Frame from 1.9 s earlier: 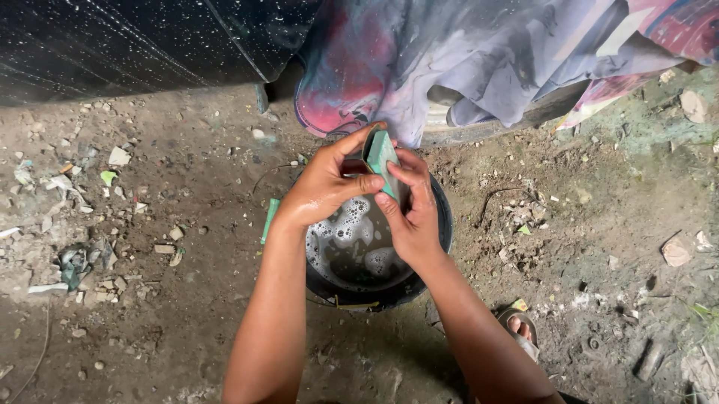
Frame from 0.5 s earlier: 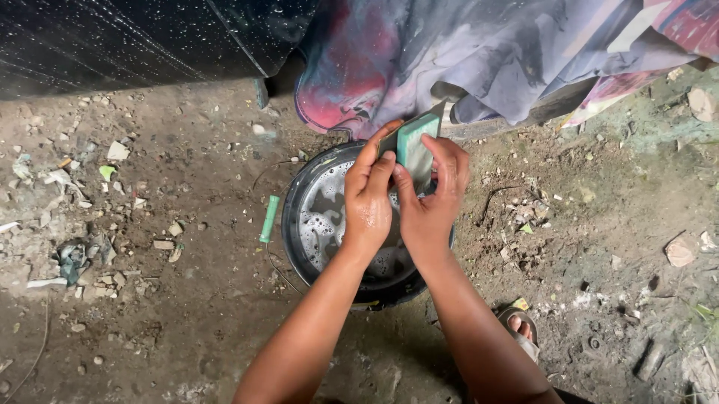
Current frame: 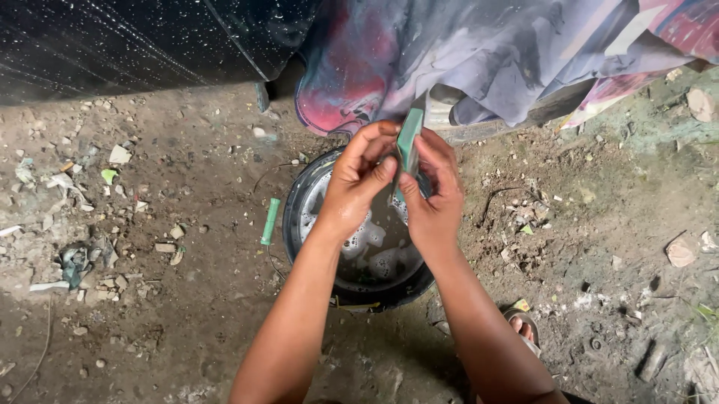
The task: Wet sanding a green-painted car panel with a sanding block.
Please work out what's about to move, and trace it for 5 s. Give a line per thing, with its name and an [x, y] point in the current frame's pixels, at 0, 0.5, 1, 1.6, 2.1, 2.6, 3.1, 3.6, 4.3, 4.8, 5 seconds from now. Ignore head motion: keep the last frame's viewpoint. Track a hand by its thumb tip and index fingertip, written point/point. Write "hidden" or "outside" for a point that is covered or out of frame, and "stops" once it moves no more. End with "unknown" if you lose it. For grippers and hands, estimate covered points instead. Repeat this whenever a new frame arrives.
green sanding block wrapped in sandpaper: [409, 151] [381, 161] [375, 187] [382, 207] outside outside hidden outside outside outside outside
left hand: [398, 158]/[398, 120] [390, 193]/[375, 121] [377, 187]/[363, 149] [320, 142]/[313, 159] [318, 133]/[312, 159] [306, 139]/[305, 165] [310, 143]/[307, 167] [314, 147]/[314, 169] [311, 147]/[307, 165] [311, 149]/[308, 166] [311, 145]/[309, 174]
right hand: [399, 166]/[414, 133] [387, 205]/[382, 152] [371, 202]/[373, 185] [401, 225]/[387, 209] outside outside outside outside outside outside outside

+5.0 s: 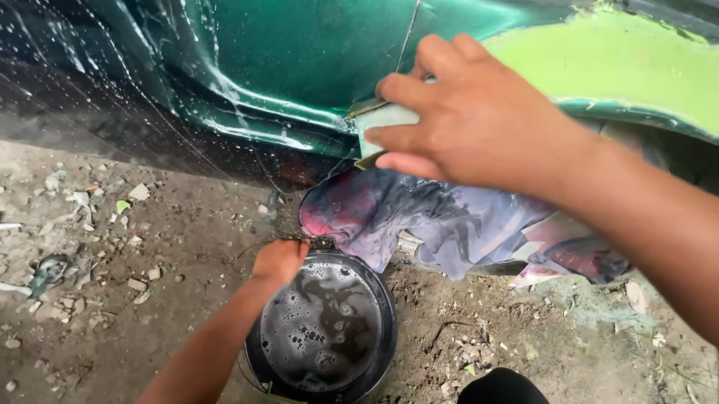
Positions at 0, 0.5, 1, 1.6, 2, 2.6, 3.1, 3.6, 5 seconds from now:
green sanding block wrapped in sandpaper: [395, 128] [411, 128] [460, 87] [391, 127] [414, 115] [510, 64] [592, 41] [589, 38] [451, 93]
right hand: [396, 158]/[383, 125] [412, 153]/[398, 123] [450, 132]/[427, 101] [390, 162]/[378, 130] [430, 136]/[416, 105] [496, 100]/[482, 71] [570, 72]/[551, 39] [560, 83]/[554, 50] [453, 128]/[435, 101]

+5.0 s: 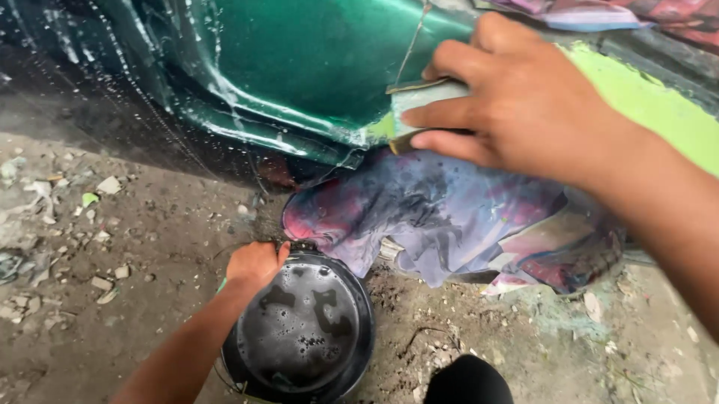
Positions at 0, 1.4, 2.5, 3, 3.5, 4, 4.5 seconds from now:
green sanding block wrapped in sandpaper: [437, 110] [519, 77] [410, 101] [442, 95] [522, 61] [492, 65] [401, 98]
right hand: [437, 142]/[422, 116] [499, 115]/[483, 90] [406, 128]/[397, 106] [439, 121]/[424, 98] [497, 105]/[482, 75] [469, 91]/[454, 63] [398, 118]/[385, 95]

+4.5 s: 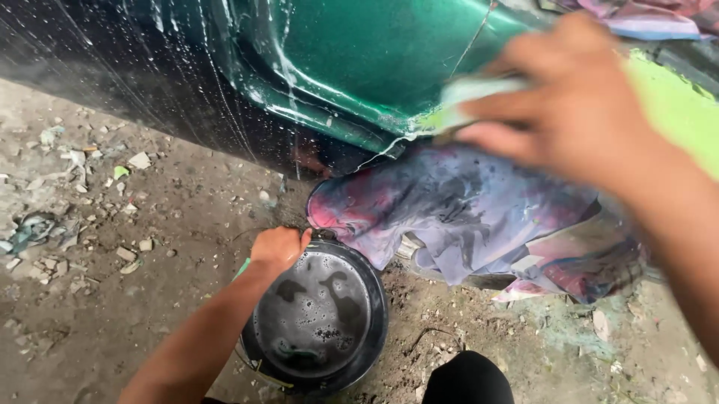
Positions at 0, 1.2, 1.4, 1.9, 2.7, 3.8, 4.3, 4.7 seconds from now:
green sanding block wrapped in sandpaper: [486, 103] [499, 118] [471, 120] [482, 110] [442, 129] [457, 124] [468, 117] [557, 97]
right hand: [478, 124]/[470, 97] [500, 157]/[474, 111] [471, 148]/[451, 113] [478, 158]/[455, 120] [447, 170]/[425, 134] [461, 149]/[440, 121] [455, 157]/[443, 126] [516, 135]/[516, 104]

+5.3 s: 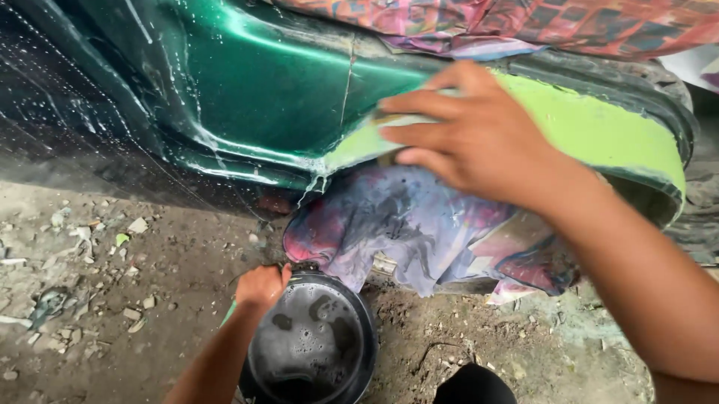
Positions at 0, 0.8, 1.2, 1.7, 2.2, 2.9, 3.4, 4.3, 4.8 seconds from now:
green sanding block wrapped in sandpaper: [412, 129] [405, 125] [461, 125] [400, 133] [422, 133] [491, 111] [484, 97] [533, 124] [569, 127]
right hand: [407, 157]/[392, 135] [401, 151]/[394, 130] [446, 152]/[438, 128] [395, 160]/[387, 136] [417, 166]/[402, 141] [472, 133]/[462, 112] [472, 116]/[462, 95] [513, 139]/[502, 113] [547, 141]/[538, 119]

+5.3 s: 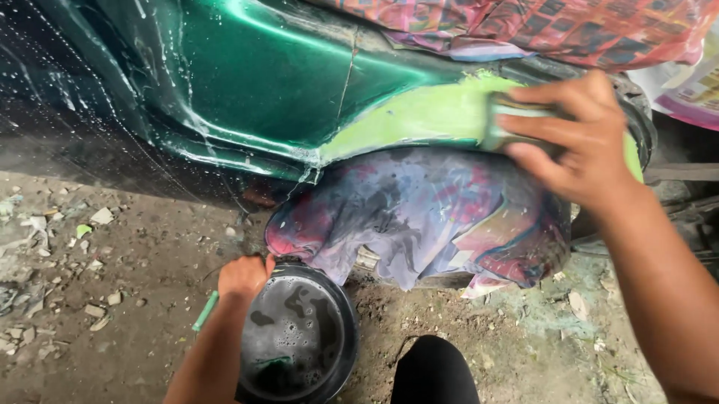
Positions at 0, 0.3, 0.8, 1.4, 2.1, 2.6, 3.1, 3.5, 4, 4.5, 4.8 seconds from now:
green sanding block wrapped in sandpaper: [524, 123] [512, 137] [502, 140] [430, 117] [434, 133] [465, 119] [522, 98] [494, 111] [547, 133] [548, 131] [398, 132]
left hand: [269, 259]/[254, 276] [270, 261]/[254, 275] [266, 264]/[251, 278] [262, 262]/[247, 276] [253, 263]/[238, 275] [261, 263]/[246, 278] [260, 257]/[245, 282] [263, 260]/[249, 275] stops
right hand: [496, 155]/[493, 125] [477, 166]/[477, 131] [460, 172]/[458, 137] [396, 149]/[405, 118] [408, 165]/[408, 131] [430, 156]/[426, 120] [485, 125]/[484, 95] [466, 142]/[463, 106] [518, 152]/[523, 120] [520, 156]/[522, 125] [383, 155]/[378, 130]

